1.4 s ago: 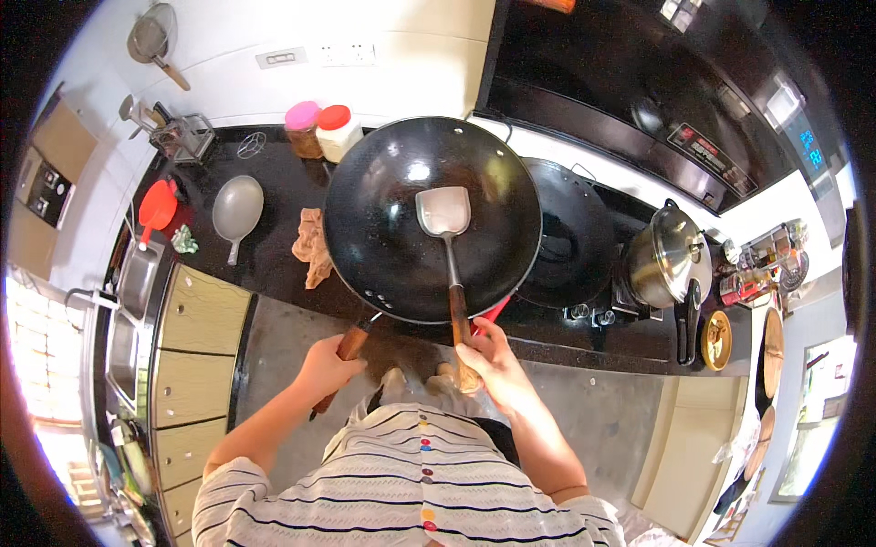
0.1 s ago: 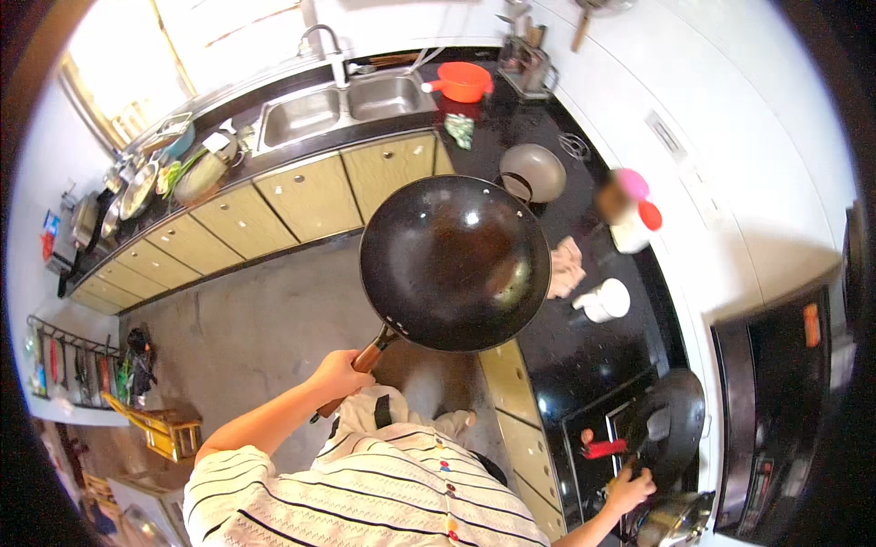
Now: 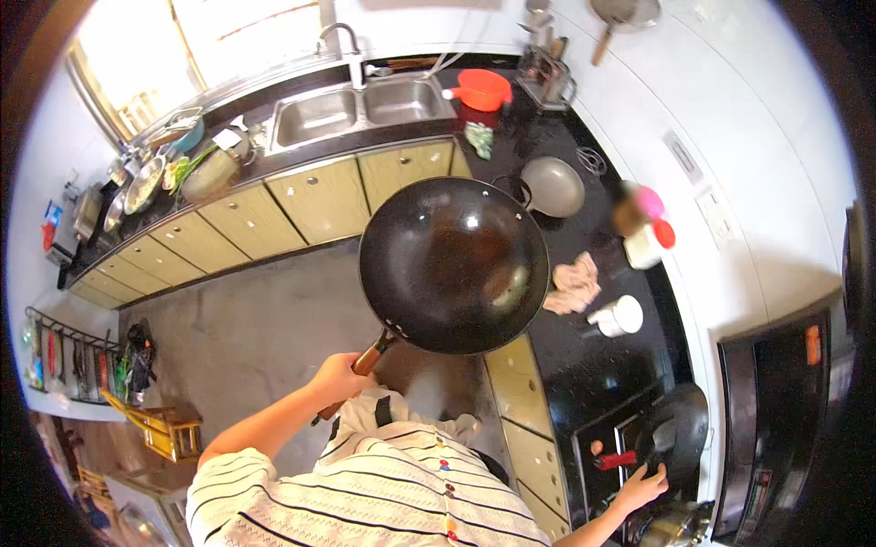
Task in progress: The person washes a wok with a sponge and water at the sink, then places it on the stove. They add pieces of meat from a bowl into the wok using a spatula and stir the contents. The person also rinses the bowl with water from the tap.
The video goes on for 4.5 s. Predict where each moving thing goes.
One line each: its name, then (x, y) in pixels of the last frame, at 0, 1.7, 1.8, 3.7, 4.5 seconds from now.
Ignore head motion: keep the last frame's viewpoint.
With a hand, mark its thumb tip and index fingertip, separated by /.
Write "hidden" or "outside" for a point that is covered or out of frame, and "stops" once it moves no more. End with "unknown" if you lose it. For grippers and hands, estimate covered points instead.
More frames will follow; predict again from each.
black wok with wooden handle: (453, 265) (334, 134) (334, 137) (332, 133) (327, 130)
green striped dishcloth: (479, 138) (414, 108) (415, 110) (321, 146) (330, 151)
left hand: (381, 372)/(374, 366) (296, 182)/(296, 184) (295, 184)/(295, 186) (300, 178)/(291, 181) (300, 177)/(291, 178)
right hand: (651, 459)/(667, 456) (406, 91)/(417, 91) (408, 91)/(421, 93) (322, 159)/(311, 152) (328, 158)/(323, 152)

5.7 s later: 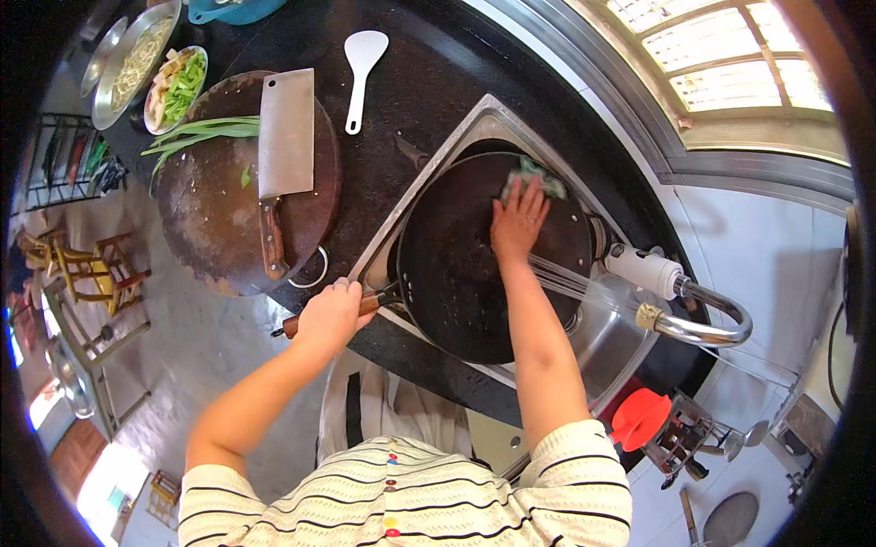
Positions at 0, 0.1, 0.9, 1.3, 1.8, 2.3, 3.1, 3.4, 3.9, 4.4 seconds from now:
green striped dishcloth: (534, 182) (547, 198) (532, 185) (473, 271) (517, 171) (475, 245) (547, 226) (518, 175) (458, 235) (513, 209)
right hand: (498, 205)/(522, 183) (503, 218)/(530, 196) (494, 216)/(514, 188) (450, 314)/(459, 278) (476, 201)/(498, 172) (430, 282)/(451, 249) (531, 268)/(536, 237) (467, 212)/(500, 177) (444, 288)/(445, 247) (523, 236)/(526, 222)

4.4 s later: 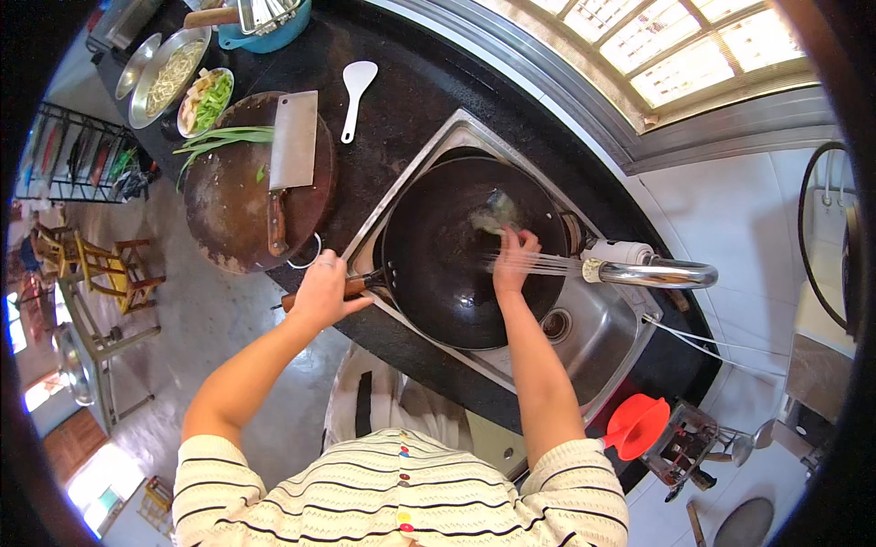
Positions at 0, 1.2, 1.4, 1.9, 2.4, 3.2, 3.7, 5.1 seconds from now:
green striped dishcloth: (494, 215) (478, 267) (478, 246) (476, 249) (476, 251) (476, 256) (497, 283) (555, 291)
left hand: (363, 287)/(340, 270) (478, 234)/(490, 246) (459, 229)/(457, 226) (466, 222)/(457, 220) (481, 249)/(481, 254) (478, 241)/(480, 257) (505, 268)/(512, 279) (542, 312)/(533, 298)
right hand: (504, 239)/(508, 226) (489, 215)/(488, 233) (504, 232)/(508, 233) (479, 262)/(479, 258) (476, 234)/(480, 255) (485, 290)/(471, 282) (520, 262)/(496, 250) (596, 269)/(572, 270)

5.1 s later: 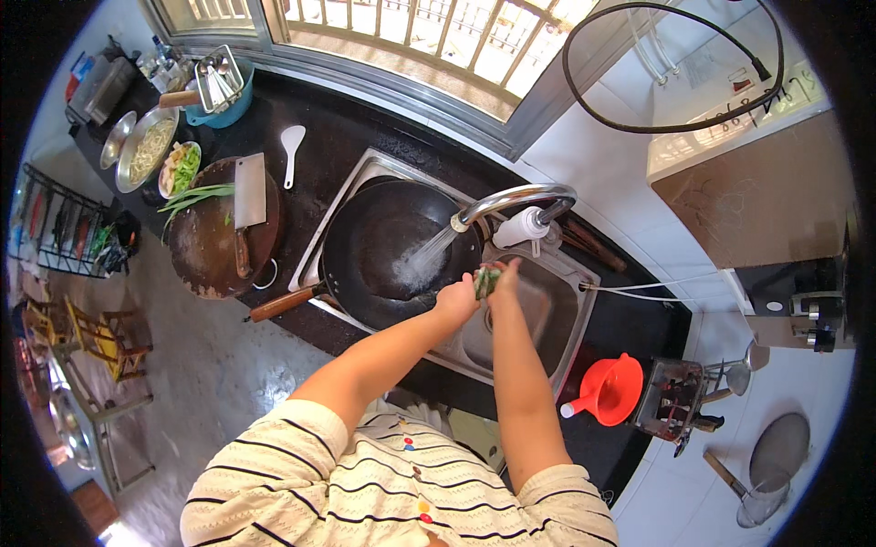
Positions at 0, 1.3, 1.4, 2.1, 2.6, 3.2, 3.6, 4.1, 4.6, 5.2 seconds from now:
black wok with wooden handle: (401, 254) (405, 258) (403, 257) (411, 229) (381, 198) (365, 210) (344, 227) (263, 313) (197, 370) (128, 407)
green striped dishcloth: (485, 282) (462, 322) (459, 328) (484, 321) (524, 310) (496, 259) (405, 259) (348, 258) (272, 299) (114, 334)
left hand: (474, 301)/(463, 291) (312, 309)/(309, 293) (312, 309)/(309, 299) (304, 304)/(303, 291) (303, 323)/(295, 311) (314, 341)/(304, 328) (296, 364)/(284, 353) (267, 438)/(254, 426) (265, 476)/(257, 471) (202, 491)/(197, 488)
right hand: (519, 255)/(499, 262) (455, 315)/(473, 300) (454, 320)/(472, 307) (480, 323)/(489, 318) (552, 299)/(559, 290) (509, 275)/(517, 263) (400, 287)/(397, 259) (350, 266)/(345, 252) (274, 301)/(266, 295) (125, 345)/(118, 345)

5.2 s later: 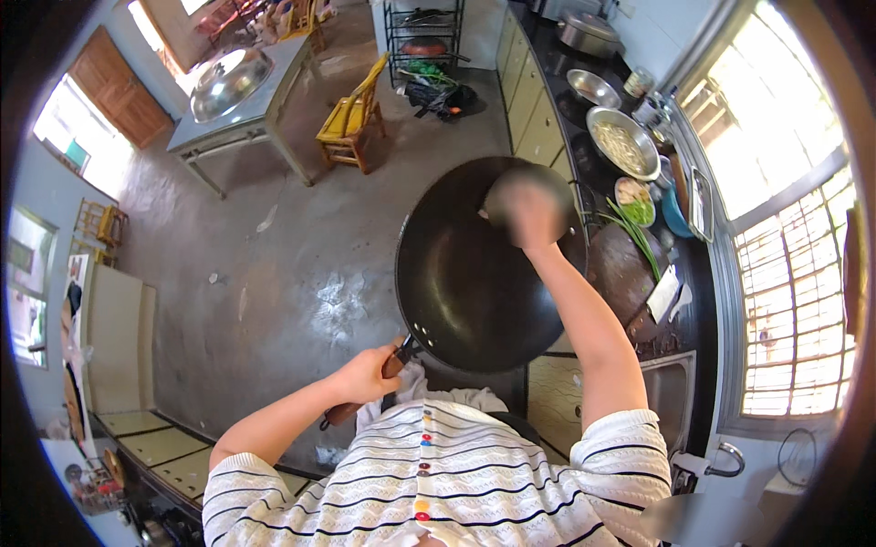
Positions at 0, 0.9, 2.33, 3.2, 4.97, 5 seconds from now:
black wok with wooden handle: (490, 264) (442, 107) (457, 32) (420, 65) hidden hidden
green striped dishcloth: (517, 200) (390, 80) (499, 21) (484, 89) (492, 56) (492, 56)
left hand: (400, 382)/(390, 370) (370, 178)/(364, 172) (412, 50)/(404, 53) (422, 86)/(419, 86) (496, 60)/(497, 69) (498, 62)/(501, 68)
right hand: (510, 217)/(505, 205) (406, 91)/(400, 77) (494, 20)/(494, 24) (487, 83)/(492, 88) (488, 52)/(493, 53) (488, 55)/(493, 54)

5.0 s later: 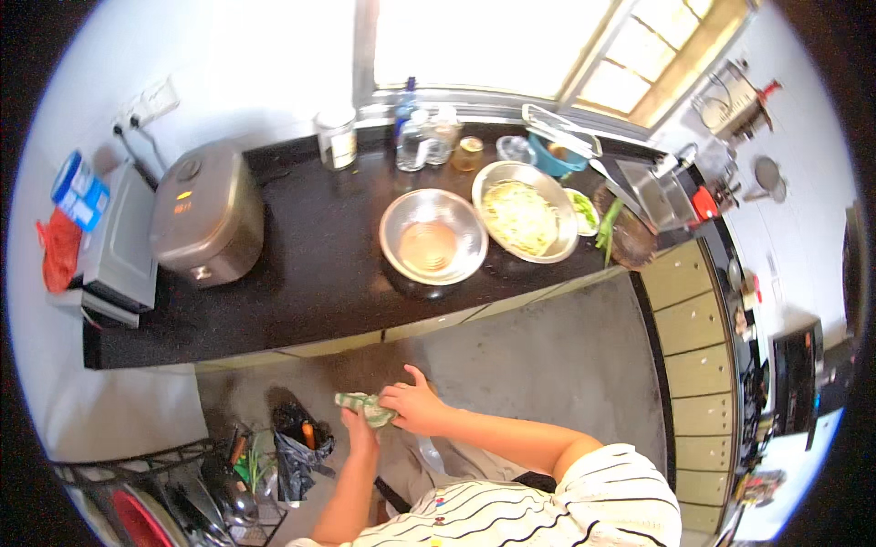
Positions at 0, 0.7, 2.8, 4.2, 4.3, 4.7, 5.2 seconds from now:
metal spatula with wooden handle: hidden hidden hidden (767, 388) (769, 390) (773, 394) (769, 355)
black wok with red handle: hidden hidden (784, 339) (789, 382) (788, 384) (789, 387) (788, 356)
green striped dishcloth: (365, 408) (622, 355) hidden hidden hidden hidden hidden
left hand: (365, 394)/(356, 384) (644, 337)/(637, 343) (676, 280)/(680, 280) (752, 391)/(751, 388) (752, 390)/(752, 387) (754, 393)/(754, 391) (738, 386)/(734, 385)
right hand: (396, 418)/(385, 410) (633, 359)/(629, 356) (703, 326)/(706, 320) (760, 395)/(762, 395) (763, 397)/(766, 396) (773, 400)/(773, 399) (771, 366)/(771, 365)

